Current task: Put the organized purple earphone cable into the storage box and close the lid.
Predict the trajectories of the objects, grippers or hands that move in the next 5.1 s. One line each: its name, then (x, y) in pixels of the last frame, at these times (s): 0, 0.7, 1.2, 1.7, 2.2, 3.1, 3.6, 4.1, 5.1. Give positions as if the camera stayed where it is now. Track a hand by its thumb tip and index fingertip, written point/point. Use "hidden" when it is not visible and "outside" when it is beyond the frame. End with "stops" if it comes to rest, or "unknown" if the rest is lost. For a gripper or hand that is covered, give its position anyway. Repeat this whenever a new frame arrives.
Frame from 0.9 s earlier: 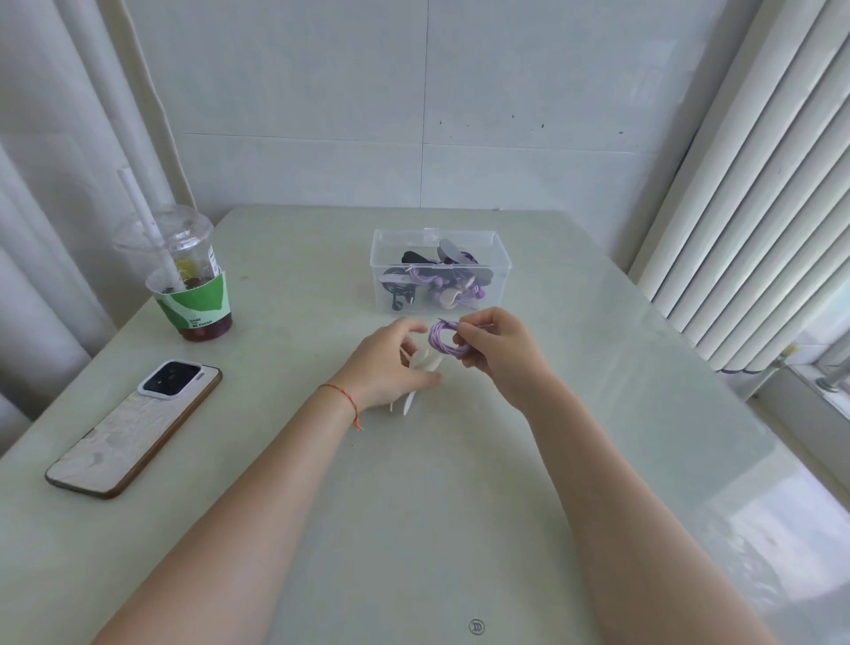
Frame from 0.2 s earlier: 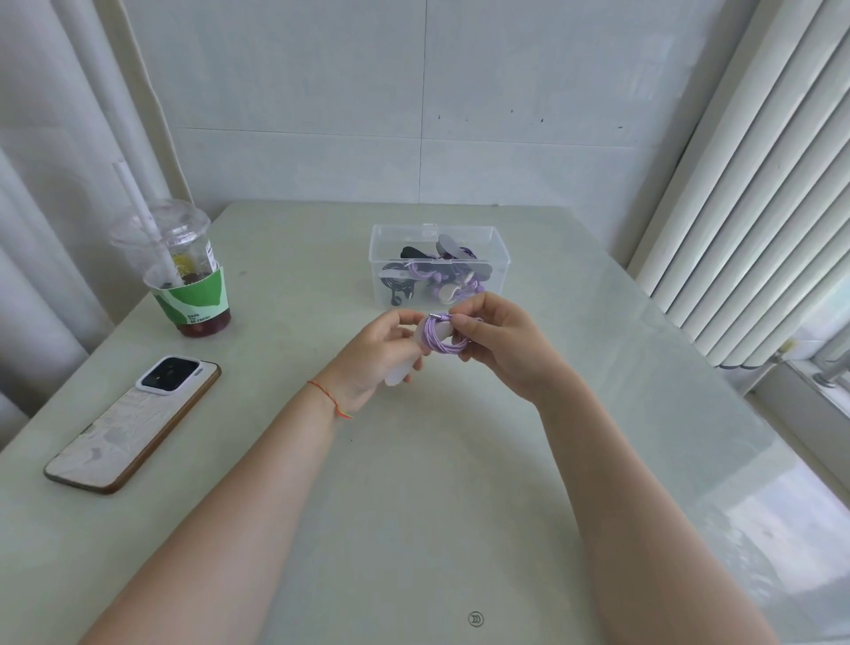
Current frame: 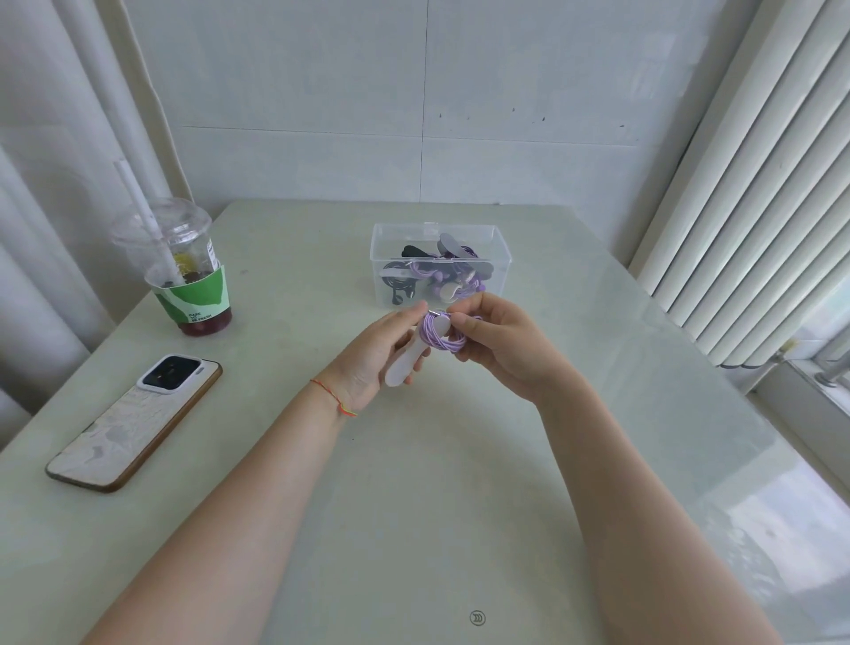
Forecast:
coiled purple earphone cable: (442, 331) (451, 319) (450, 324) (449, 327) (457, 324) (456, 319) (456, 320) (455, 329) (451, 332)
white cable clip: (409, 355) (421, 328) (433, 328) (441, 342) (446, 343) (436, 344) (438, 355) stops
left hand: (427, 308)/(441, 332) (430, 321)/(432, 295) (433, 322)/(431, 326) (447, 350)/(453, 333) (452, 344)/(456, 336) (450, 337)/(439, 350) (455, 339)/(445, 319) (450, 338)/(446, 335) (449, 340)/(457, 335)
right hand: (453, 320)/(455, 323) (461, 314)/(462, 318) (460, 318)/(460, 321) (459, 322)/(455, 326) (466, 319)/(464, 322) (468, 312)/(468, 313) (469, 309)/(471, 310) (465, 321)/(467, 320) (468, 327)/(460, 325)

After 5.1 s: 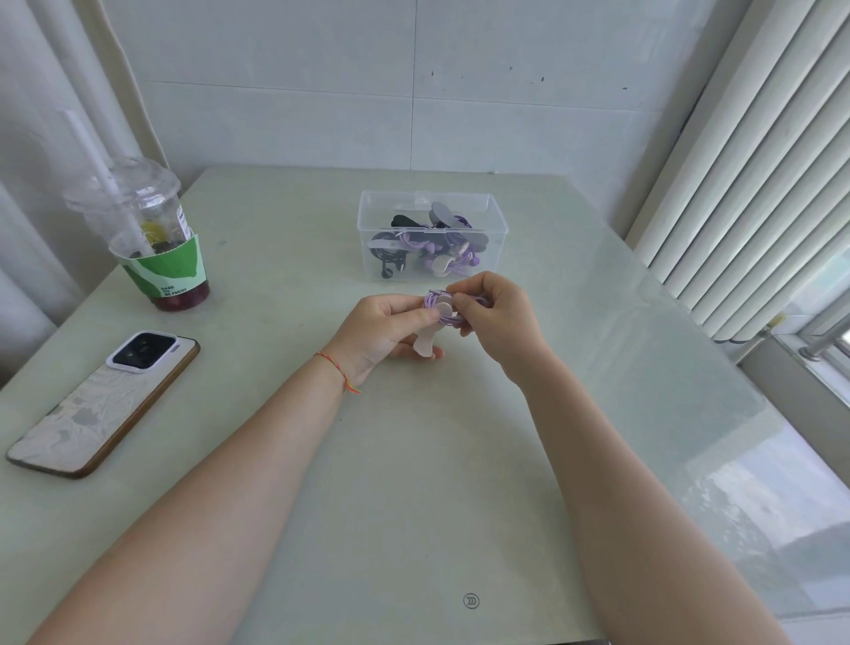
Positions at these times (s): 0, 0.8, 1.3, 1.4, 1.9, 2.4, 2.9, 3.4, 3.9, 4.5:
coiled purple earphone cable: (444, 307) (442, 312) (440, 311) (441, 311) (445, 310) (445, 319) (441, 311) (432, 296) (442, 194) (435, 262)
white cable clip: (432, 328) (429, 331) (432, 324) (434, 323) (439, 323) (441, 324) (439, 311) (423, 288) (431, 177) (421, 251)
left hand: (442, 315)/(450, 310) (419, 318)/(445, 287) (417, 319)/(440, 286) (421, 324)/(438, 280) (437, 325)/(440, 294) (435, 317)/(444, 293) (440, 313)/(445, 297) (428, 289)/(418, 261) (368, 208)/(381, 204) (350, 199)/(355, 207)
right hand: (462, 302)/(454, 299) (453, 297)/(451, 301) (454, 295)/(447, 294) (454, 293)/(446, 296) (461, 289)/(447, 289) (459, 293)/(442, 298) (455, 298)/(443, 299) (436, 283)/(429, 301) (444, 194)/(451, 204) (491, 171)/(476, 174)

